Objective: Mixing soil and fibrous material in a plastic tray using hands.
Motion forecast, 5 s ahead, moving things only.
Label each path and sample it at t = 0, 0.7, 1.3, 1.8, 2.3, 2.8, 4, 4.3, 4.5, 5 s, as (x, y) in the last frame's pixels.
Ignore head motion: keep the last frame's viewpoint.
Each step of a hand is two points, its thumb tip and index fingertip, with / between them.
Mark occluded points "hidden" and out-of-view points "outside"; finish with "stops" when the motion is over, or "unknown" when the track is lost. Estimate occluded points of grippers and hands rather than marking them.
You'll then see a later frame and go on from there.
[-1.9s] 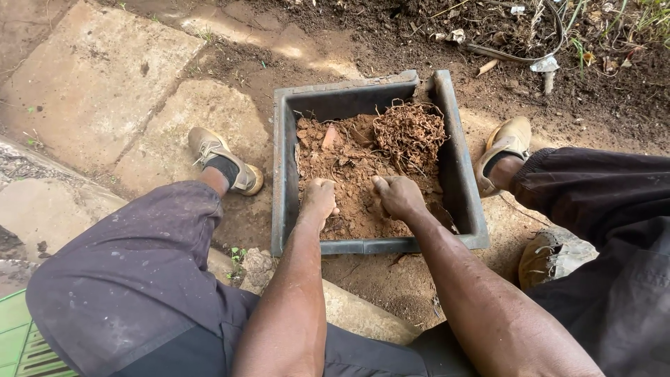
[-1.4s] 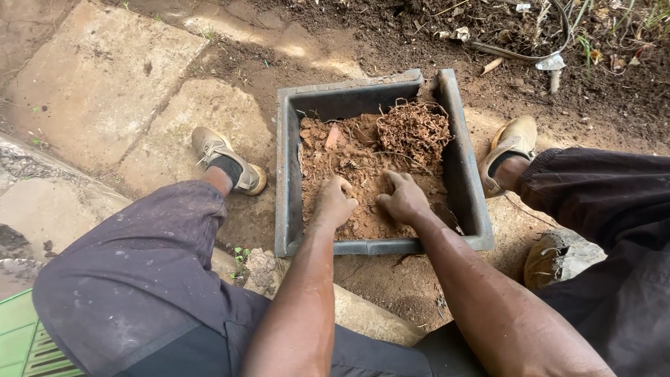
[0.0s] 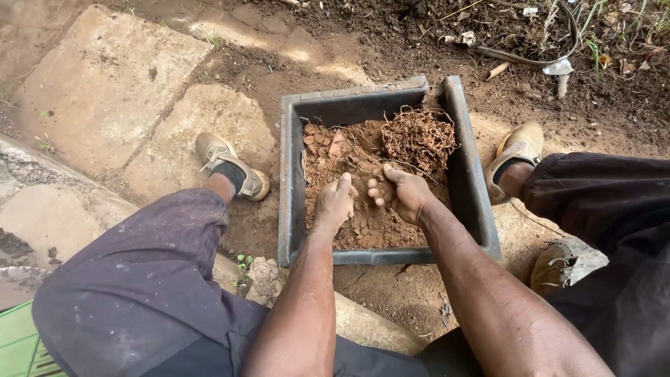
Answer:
left hand: (346, 177)/(354, 198) (348, 198)/(339, 198) (355, 195)/(350, 186) (366, 180)/(353, 175) (356, 182)/(343, 179) (335, 185)/(338, 169) (327, 175)/(331, 176) (321, 170)/(332, 183) (324, 169)/(334, 183) (324, 178)/(329, 176)
right hand: (388, 163)/(377, 170) (387, 215)/(400, 222) (375, 175)/(376, 180) (383, 172)/(381, 185) (390, 174)/(384, 178) (387, 180)/(379, 163) (359, 241)/(379, 242) (365, 219)/(366, 218) (380, 183)/(377, 186) (401, 173)/(398, 175)

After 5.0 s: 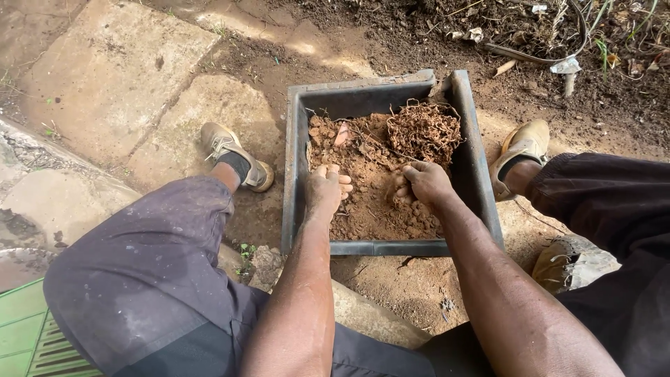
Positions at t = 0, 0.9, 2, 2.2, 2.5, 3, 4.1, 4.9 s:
left hand: (329, 171)/(335, 169) (358, 194)/(335, 181) (352, 148)/(342, 163) (355, 178)/(349, 166) (368, 185)/(358, 166) (365, 168)/(364, 168) (344, 178)/(341, 188) (330, 202)/(325, 202)
right hand: (407, 168)/(404, 170) (386, 189)/(402, 189) (396, 149)/(393, 153) (386, 169)/(390, 165) (383, 171)/(394, 167) (375, 168)/(378, 176) (399, 171)/(394, 186) (403, 182)/(399, 183)

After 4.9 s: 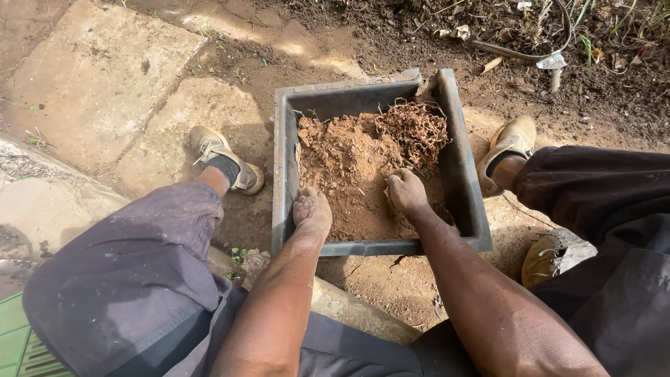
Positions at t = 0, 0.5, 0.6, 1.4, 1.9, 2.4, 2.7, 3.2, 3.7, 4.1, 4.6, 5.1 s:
left hand: (320, 203)/(316, 203) (347, 192)/(340, 196) (351, 179)/(350, 190) (344, 172)/(347, 187) (352, 171)/(358, 185) (351, 184)/(348, 185) (362, 190)/(364, 181) (369, 192)/(369, 189) (359, 178)/(355, 195) (341, 167)/(342, 186) (327, 182)/(328, 193) (325, 248)/(318, 221)
right hand: (392, 181)/(389, 182) (375, 183)/(372, 184) (361, 186)/(359, 188) (346, 198)/(349, 192) (357, 179)/(361, 184) (357, 189)/(362, 194) (362, 179)/(367, 197) (374, 176)/(374, 207) (366, 183)/(369, 195) (386, 161)/(378, 166) (399, 183)/(392, 178) (386, 239)/(397, 218)

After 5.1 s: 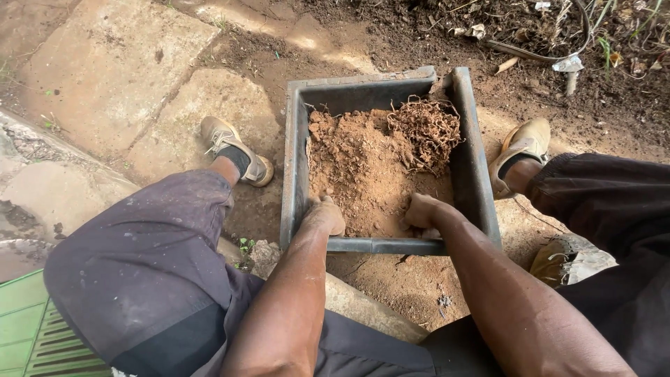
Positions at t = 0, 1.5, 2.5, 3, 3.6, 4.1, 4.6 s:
reddish-brown soil: (371, 184) (366, 179) (368, 181) (369, 181) (372, 183) (377, 170) (370, 168)
left hand: (332, 241)/(326, 213) (329, 139)/(334, 127) (339, 140)/(348, 167) (338, 153)/(333, 147) (339, 193)/(343, 183) (371, 147)/(377, 164) (363, 152)/(368, 164)
right hand: (394, 234)/(405, 213) (390, 176)/(391, 179) (385, 189)/(388, 190) (400, 174)/(403, 177) (397, 172)/(404, 175) (379, 155)/(375, 157) (375, 161)/(368, 165)

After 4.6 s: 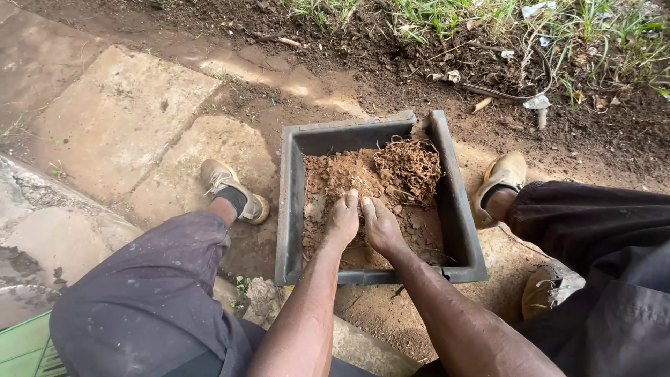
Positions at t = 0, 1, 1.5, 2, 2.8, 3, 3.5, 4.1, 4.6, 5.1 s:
left hand: (352, 192)/(357, 202) (360, 200)/(364, 196) (358, 201)/(354, 193) (358, 202)/(361, 198) (358, 194)/(361, 210) (369, 200)/(361, 209) (377, 205)/(371, 208) (343, 192)/(336, 193) (345, 200)/(339, 184) (329, 190)/(334, 207)
right hand: (364, 201)/(357, 204) (371, 202)/(366, 195) (371, 199)/(371, 197) (367, 202)/(371, 202) (368, 209)/(368, 203) (366, 214)/(360, 202) (374, 195)/(373, 184) (398, 210)/(407, 205) (365, 214)/(376, 201) (381, 203)/(381, 197)

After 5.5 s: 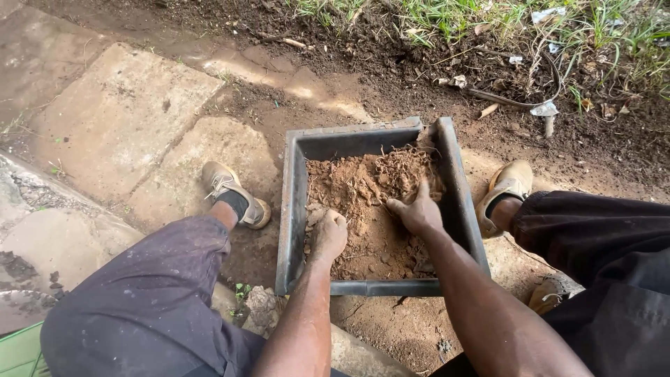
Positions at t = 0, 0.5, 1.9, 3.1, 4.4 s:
tangled clump of brown roots: (408, 174) (354, 180) (332, 188) stops
reddish-brown soil: (370, 218) (402, 218) (377, 236) (382, 226) (376, 218)
left hand: (342, 219)/(343, 224) (320, 205)/(324, 214) (318, 223)/(313, 218) (323, 229)/(319, 223) (375, 227)/(376, 215)
right hand: (391, 201)/(424, 180) (345, 204)/(344, 194) (383, 199)/(391, 188) (384, 187)/(393, 177) (373, 208)/(372, 222)

